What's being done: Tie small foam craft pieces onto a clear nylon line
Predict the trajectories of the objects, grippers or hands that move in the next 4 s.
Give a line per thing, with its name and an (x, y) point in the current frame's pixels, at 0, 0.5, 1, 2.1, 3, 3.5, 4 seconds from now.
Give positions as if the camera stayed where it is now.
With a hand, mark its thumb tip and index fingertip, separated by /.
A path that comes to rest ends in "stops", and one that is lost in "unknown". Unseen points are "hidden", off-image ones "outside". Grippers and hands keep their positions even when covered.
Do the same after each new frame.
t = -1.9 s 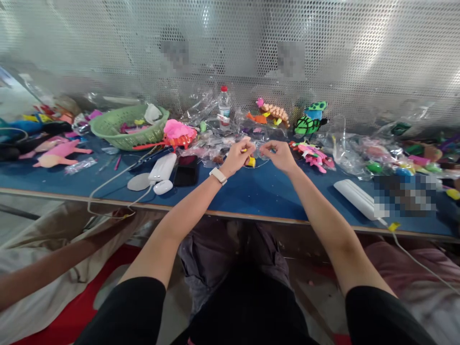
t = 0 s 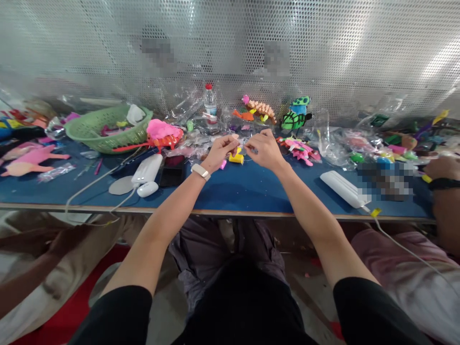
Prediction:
clear nylon line: (244, 155) (242, 168) (246, 164) (245, 166) (236, 176) (240, 151) (242, 146)
left hand: (242, 141)/(234, 150) (237, 138)/(236, 143) (239, 142)/(242, 143) (245, 150)/(240, 147) (243, 141)/(238, 146) (241, 133)/(234, 148) (239, 139)/(244, 136)

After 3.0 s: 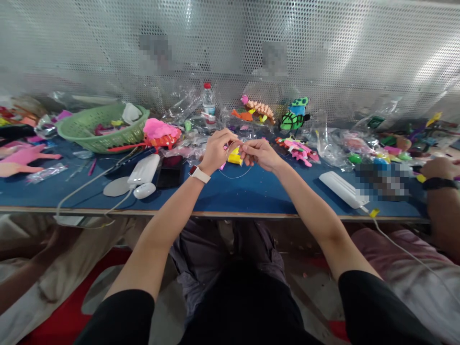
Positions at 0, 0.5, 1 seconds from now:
clear nylon line: (236, 176) (240, 151) (243, 146)
left hand: (244, 141)/(238, 147) (242, 133)/(234, 148) (239, 139)/(244, 136)

